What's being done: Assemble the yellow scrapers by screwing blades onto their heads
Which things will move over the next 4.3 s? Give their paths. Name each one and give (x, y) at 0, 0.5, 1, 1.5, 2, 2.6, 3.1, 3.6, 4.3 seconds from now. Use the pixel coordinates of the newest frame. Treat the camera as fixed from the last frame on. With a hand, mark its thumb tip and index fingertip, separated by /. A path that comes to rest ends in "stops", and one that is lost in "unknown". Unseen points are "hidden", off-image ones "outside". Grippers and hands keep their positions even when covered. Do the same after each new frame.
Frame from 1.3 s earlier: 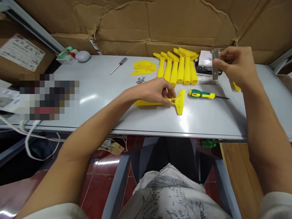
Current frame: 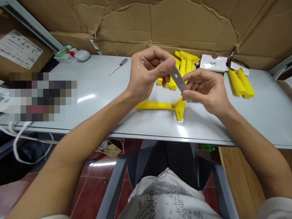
yellow scraper handle: (162, 106) (162, 106) (162, 106) (168, 105) (158, 106) (156, 105) (156, 109) (152, 101) (151, 105)
metal scraper blade: (179, 81) (176, 87) (175, 96) (190, 97) (187, 93) (184, 93) (178, 103) (177, 108) (177, 110)
left hand: (189, 54)/(168, 65) (193, 56)/(170, 69) (193, 68)/(174, 74) (173, 110)/(178, 96) (173, 106)/(173, 99) (181, 103)/(177, 97) (177, 100)/(173, 100) (176, 104)/(180, 95) (175, 107)/(177, 101)
right hand: (173, 99)/(181, 82) (171, 111)/(177, 90) (168, 112)/(176, 89) (184, 101)/(190, 83) (175, 96)/(185, 88) (171, 95)/(188, 98) (179, 97)/(191, 102) (201, 100)/(204, 96) (198, 99)/(198, 94)

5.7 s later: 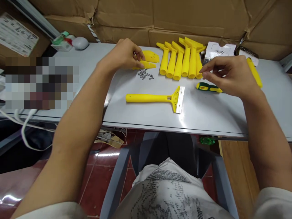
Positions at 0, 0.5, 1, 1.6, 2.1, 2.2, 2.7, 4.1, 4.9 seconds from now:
yellow scraper handle: (155, 99) (155, 99) (153, 98) (167, 96) (171, 92) (172, 88) (175, 80) hidden (138, 56)
metal scraper blade: (181, 100) (181, 100) (180, 101) (184, 95) (187, 91) (189, 94) (192, 80) hidden (152, 35)
yellow cover plate: (146, 65) (187, 75) (186, 93) (177, 99) (182, 95) (183, 90) (186, 80) hidden (146, 38)
left hand: (160, 70)/(154, 62) (197, 89)/(185, 80) (172, 103)/(178, 80) (171, 104)/(181, 85) (176, 99)/(180, 88) (179, 96)/(181, 85) (194, 86)/(185, 73) unknown
right hand: (201, 75)/(201, 77) (180, 80)/(189, 80) (187, 94)/(189, 79) (176, 101)/(185, 86) (177, 95)/(188, 81) (178, 89)/(190, 76) (177, 77)/(194, 73) (183, 76)/(189, 82) (159, 73)/(155, 77)

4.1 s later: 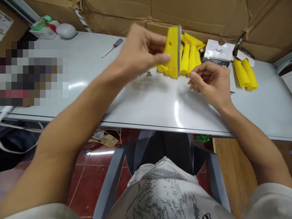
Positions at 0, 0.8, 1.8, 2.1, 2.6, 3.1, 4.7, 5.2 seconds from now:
yellow scraper handle: hidden (133, 50) (128, 48) (129, 48) (129, 48) (132, 49) (156, 69) (161, 71)
metal scraper blade: hidden (149, 28) (142, 24) (144, 26) (144, 26) (146, 28) (175, 58) (178, 62)
yellow cover plate: hidden (144, 31) (137, 28) (139, 30) (139, 30) (141, 32) (168, 58) (173, 62)
right hand: (182, 74)/(188, 81) (157, 69)/(152, 74) (154, 76)/(151, 84) (151, 78)/(149, 84) (166, 88)/(164, 93) (180, 87)/(174, 91) (178, 89)/(173, 93) (181, 89)/(177, 93)

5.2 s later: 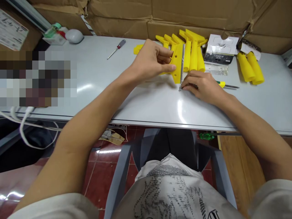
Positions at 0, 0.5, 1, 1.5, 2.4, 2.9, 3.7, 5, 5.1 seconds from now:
yellow scraper handle: (164, 69) (169, 71) (177, 73) (180, 81) (179, 71) (157, 62) (140, 51) (175, 84) (177, 86)
metal scraper blade: (180, 59) (184, 63) (192, 73) (195, 82) (193, 69) (176, 41) (156, 21) (189, 81) (191, 85)
yellow cover plate: (175, 59) (179, 63) (186, 73) (190, 81) (187, 69) (169, 43) (150, 25) (184, 78) (186, 81)
small metal nut: hidden (186, 82) (195, 69) (192, 68) (185, 65) (166, 37) (145, 17) hidden hidden
right hand: (183, 86)/(180, 90) (188, 80)/(183, 85) (189, 66)/(192, 67) (184, 66)/(188, 78) (195, 65)/(186, 73) (180, 90)/(177, 87) (164, 78)/(156, 81) (188, 70)/(183, 71) (188, 70)/(184, 69)

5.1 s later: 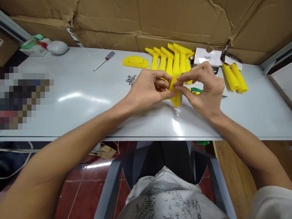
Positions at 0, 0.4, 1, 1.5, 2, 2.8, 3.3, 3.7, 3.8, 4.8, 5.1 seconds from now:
yellow scraper handle: (167, 97) (168, 91) (163, 96) (163, 94) (156, 95) (147, 87) stops
metal scraper blade: (181, 96) (182, 89) (182, 95) (184, 94) (182, 91) (180, 99) stops
green and yellow screwdriver: (199, 92) (199, 92) (199, 92) (202, 93) (204, 93) (202, 64) (196, 70) (199, 68) (198, 68) (200, 74) (197, 69)
small metal screw: (174, 86) (175, 84) hidden hidden hidden hidden (179, 101) stops
left hand: (177, 96)/(173, 86) (181, 96)/(171, 86) (176, 97)/(175, 91) (188, 90)/(175, 89) (176, 89)/(173, 89) (173, 102)/(169, 102) (174, 104)/(171, 101) (175, 104)/(170, 101) (176, 104)/(170, 101) (176, 105)/(169, 104) (177, 105)/(168, 105)
right hand: (177, 82)/(172, 81) (176, 80)/(174, 84) (173, 88)/(177, 84) (173, 87)/(181, 80) (203, 95)/(194, 89) (197, 54)/(201, 18) (188, 71)/(198, 34) (184, 74)/(206, 34) (192, 67)/(208, 30) (168, 77)/(174, 42) (202, 50)/(208, 31)

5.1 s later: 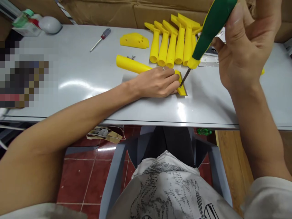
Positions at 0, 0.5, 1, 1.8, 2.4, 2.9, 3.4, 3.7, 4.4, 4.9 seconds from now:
yellow scraper handle: (148, 69) (147, 70) (149, 80) (157, 85) (156, 85) (163, 82) (156, 86) (156, 85) (163, 90) (158, 98)
metal scraper blade: (184, 85) (183, 86) (185, 90) (193, 76) (190, 74) (185, 74) (182, 78) (182, 78) (189, 80) (183, 83)
green and yellow screwdriver: (204, 41) (208, 42) (238, 13) (209, 78) (203, 80) (194, 79) (190, 83) (190, 83) (230, 15) (215, 48)
small metal screw: (180, 87) (180, 87) hidden hidden hidden (181, 85) (180, 89) (180, 89) (187, 87) (184, 91)
left hand: (179, 90)/(170, 91) (177, 89)/(170, 87) (178, 90)/(173, 93) (178, 84)/(180, 89) (170, 83)/(176, 86) (184, 68)/(177, 59) (177, 66)/(171, 71) (180, 65)/(173, 71) (181, 71)/(178, 73) (175, 79)/(170, 81)
right hand: (213, 11)/outside (233, 9)/outside (236, 5)/outside (182, 67)/(191, 74) (178, 70)/(190, 76) (175, 72)/(185, 76) (174, 76)/(181, 79) (172, 75)/(183, 79) (212, 29)/outside (209, 65)/outside

